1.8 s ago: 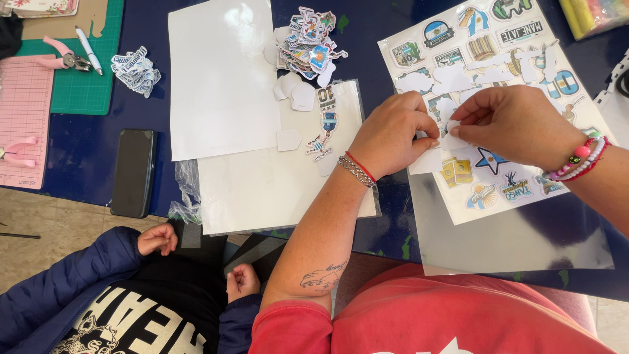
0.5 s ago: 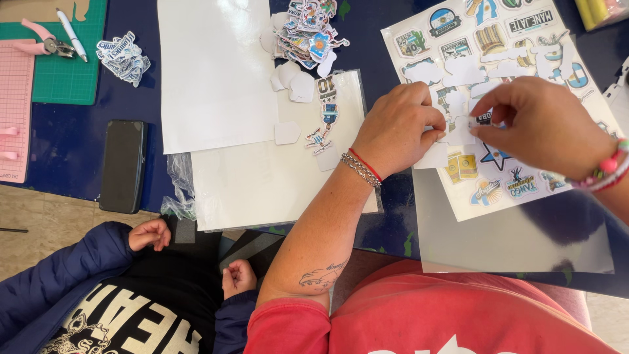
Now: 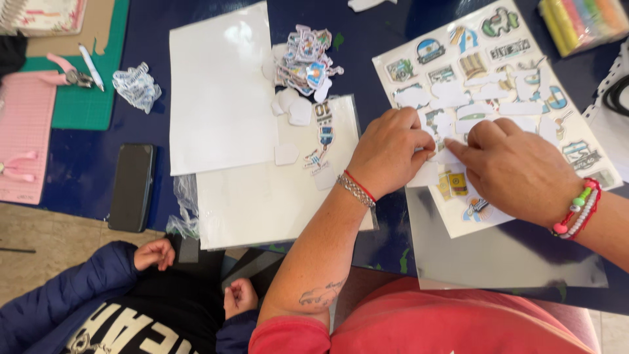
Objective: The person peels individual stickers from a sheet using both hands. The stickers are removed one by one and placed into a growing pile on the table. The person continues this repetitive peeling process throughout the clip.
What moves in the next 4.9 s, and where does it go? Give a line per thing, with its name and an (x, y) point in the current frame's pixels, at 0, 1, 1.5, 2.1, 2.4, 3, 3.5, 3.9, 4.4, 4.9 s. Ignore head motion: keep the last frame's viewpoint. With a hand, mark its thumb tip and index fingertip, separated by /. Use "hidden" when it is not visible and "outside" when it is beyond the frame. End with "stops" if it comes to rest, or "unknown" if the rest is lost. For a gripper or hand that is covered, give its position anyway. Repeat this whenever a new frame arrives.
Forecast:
rounded blue sticker with white back: (314, 75) (314, 75) (310, 82) (460, 78) (477, 135) stops
left hand: (432, 153)/(428, 152) (416, 132)/(413, 129) (425, 145)/(421, 128) (434, 146)/(437, 139) (447, 158)/(451, 153) (451, 163)/(456, 154) (451, 165)/(456, 154) (449, 163)/(455, 150) (450, 164)/(454, 151) (450, 162)/(448, 154)
right hand: (469, 172)/(446, 140) (441, 126)/(419, 116) (306, 91)/(306, 75) (467, 83)/(467, 71) (489, 135)/(484, 129) (482, 133)/(477, 125) (481, 137)/(478, 130) (477, 136)/(481, 124) (477, 137)/(485, 122) (509, 165)/(483, 138)

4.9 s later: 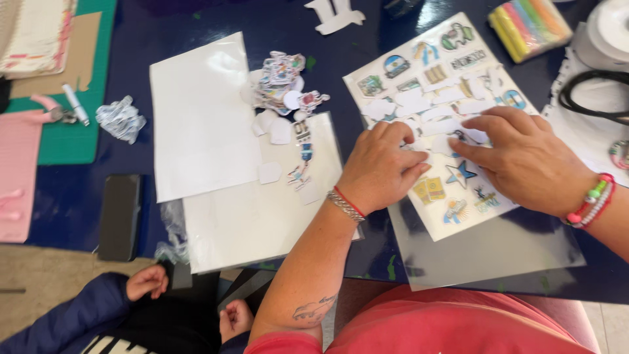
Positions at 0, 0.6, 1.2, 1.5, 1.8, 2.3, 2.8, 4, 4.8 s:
rounded blue sticker with white back: (444, 144) hidden hidden hidden (459, 144) stops
round sticker with white back: hidden hidden (302, 87) (393, 99) (544, 105) (486, 154) (537, 170) (439, 208) (434, 208)
red and white sticker: (312, 100) (304, 105) (324, 90) (332, 84) stops
left hand: (426, 169)/(424, 161) (415, 171)/(417, 156) (419, 171)/(416, 155) (423, 166)/(418, 152) (421, 161)/(420, 149) (410, 171)/(406, 164) (392, 202)/(406, 177) (416, 189)/(414, 188) (421, 196)/(416, 191)
right hand: (482, 168)/(455, 144) (310, 117)/(306, 104) (310, 80)/(313, 81) (414, 84)/(404, 85) (557, 114)/(558, 101) (500, 161)/(483, 143) (560, 176)/(546, 159) (448, 209)/(448, 196) (443, 208)/(447, 199)

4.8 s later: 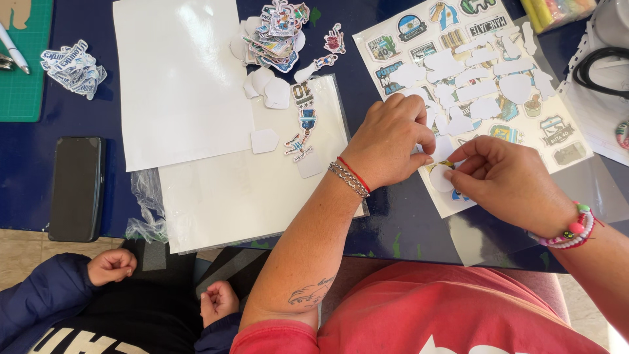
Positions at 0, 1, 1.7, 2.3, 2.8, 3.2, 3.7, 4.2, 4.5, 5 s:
number 10 sticker with white back: (303, 95) (303, 95) (306, 56) (462, 145) (464, 146) (462, 148) (468, 150) (464, 149) (462, 148) (458, 146)
small blue sticker with white back: (307, 119) (307, 119) (307, 119) (307, 119) (307, 119) (307, 119) (307, 119) (307, 119) (346, 107) (434, 80)
left hand: (431, 164)/(427, 158) (421, 157)/(416, 151) (422, 162)/(413, 155) (426, 158)/(431, 149) (430, 160)/(436, 151) (430, 159)/(436, 151) (434, 160)/(440, 152) (419, 153)/(422, 146) (417, 145)/(418, 129) (429, 158)/(430, 152)
right hand: (451, 177)/(454, 168) (354, 88)/(343, 76) (320, 68)/(318, 57) (474, 143)/(471, 138) (473, 144)/(470, 137) (472, 148)/(471, 139) (482, 155)/(473, 139) (387, 130)/(361, 113) (292, 129)/(270, 126) (444, 98)/(440, 74)

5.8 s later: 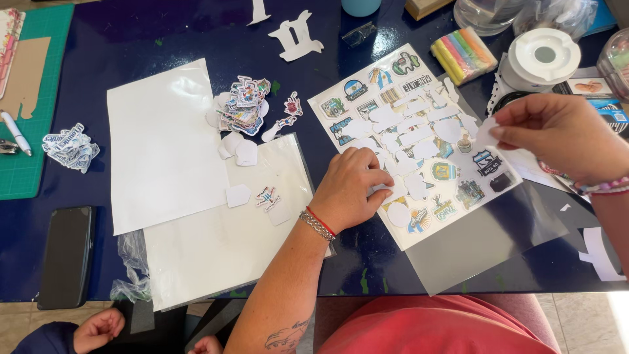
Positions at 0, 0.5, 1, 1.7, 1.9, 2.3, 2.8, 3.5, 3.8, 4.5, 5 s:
small blue sticker with white back: (487, 133) (437, 177) (436, 175) (433, 174) (432, 174) (434, 176) hidden hidden hidden (431, 176) (431, 176)
white shield-shaped sticker: (246, 153) (246, 153) (246, 153) (246, 153) (246, 153) (246, 153) (246, 153) (246, 153) (237, 161) (302, 154) (366, 146)
left hand: (388, 194)/(389, 189) (386, 196)/(387, 191) (385, 195)/(386, 191) (385, 195)/(387, 191) (386, 195)/(386, 190) (386, 194)/(387, 189) (380, 206)/(377, 201) (394, 186)/(392, 169) (390, 190)/(388, 170) (352, 145)/(370, 134) (350, 146)/(367, 119)
right hand: (500, 131)/(497, 123) (442, 176)/(437, 170) (437, 173)/(433, 166) (434, 174)/(436, 162) (432, 173)/(435, 160) (433, 179)/(421, 166) (428, 185)/(410, 177) (269, 177)/(254, 163) (243, 176)/(242, 161) (319, 126)/(305, 116) (377, 174)/(370, 145)

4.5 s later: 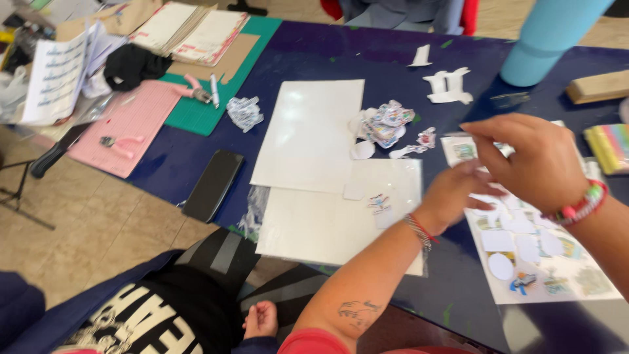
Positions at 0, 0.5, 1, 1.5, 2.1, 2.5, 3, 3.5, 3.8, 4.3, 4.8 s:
white oval-shaped sticker: hidden hidden hidden hidden (562, 199) (626, 230) (595, 231) (591, 234) (588, 232) (583, 230) hidden
white shield-shaped sticker: (437, 166) (509, 177) (513, 180) (518, 184) (515, 198) (513, 194) (510, 194) (510, 195) (509, 196) (509, 197) (516, 202)
left hand: (489, 173)/(507, 171) (491, 171)/(514, 155) (492, 173)/(515, 162) (498, 173)/(521, 163) (512, 198)/(522, 185) (509, 195)/(518, 185) (506, 194)/(514, 184) (505, 196)/(515, 188) (505, 198)/(515, 188) (504, 197)/(516, 185) (506, 198)/(518, 190)
right hand: (478, 142)/(470, 131) (516, 200)/(523, 171) (518, 202)/(526, 175) (535, 207)/(535, 182) (570, 200)/(574, 181) outside/(627, 210) (597, 219)/(591, 202) (592, 220)/(587, 200) (587, 220)/(586, 198) (580, 220)/(589, 201) (538, 218)/(538, 196)

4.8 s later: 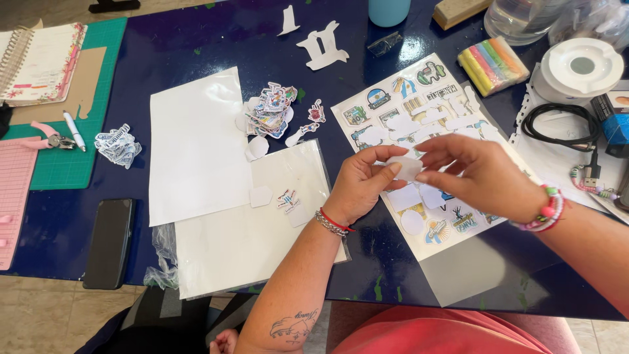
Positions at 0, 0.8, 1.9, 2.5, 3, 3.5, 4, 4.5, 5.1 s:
white shield-shaped sticker: (405, 168) (449, 146) (502, 163) (501, 168) (501, 170) (501, 173) stops
small white rounded sticker: hidden (394, 164) (399, 168) (399, 169) (405, 166) (416, 186) (447, 225) (439, 227) (440, 233)
left hand: (396, 166)/(405, 154) (402, 171)/(401, 153) (403, 172)/(404, 161) (403, 173)/(404, 162) (400, 171)/(408, 156) (410, 186)/(410, 165) (415, 226)/(413, 211) (413, 232)/(411, 217) (412, 233)/(409, 219)
right hand: (426, 179)/(421, 156) (468, 150)/(461, 130) (508, 161)/(509, 149) (506, 171)/(521, 153) (509, 172)/(499, 160) (426, 192)/(421, 166) (457, 226)/(449, 216) (445, 226)/(446, 219) (447, 230)/(443, 224)

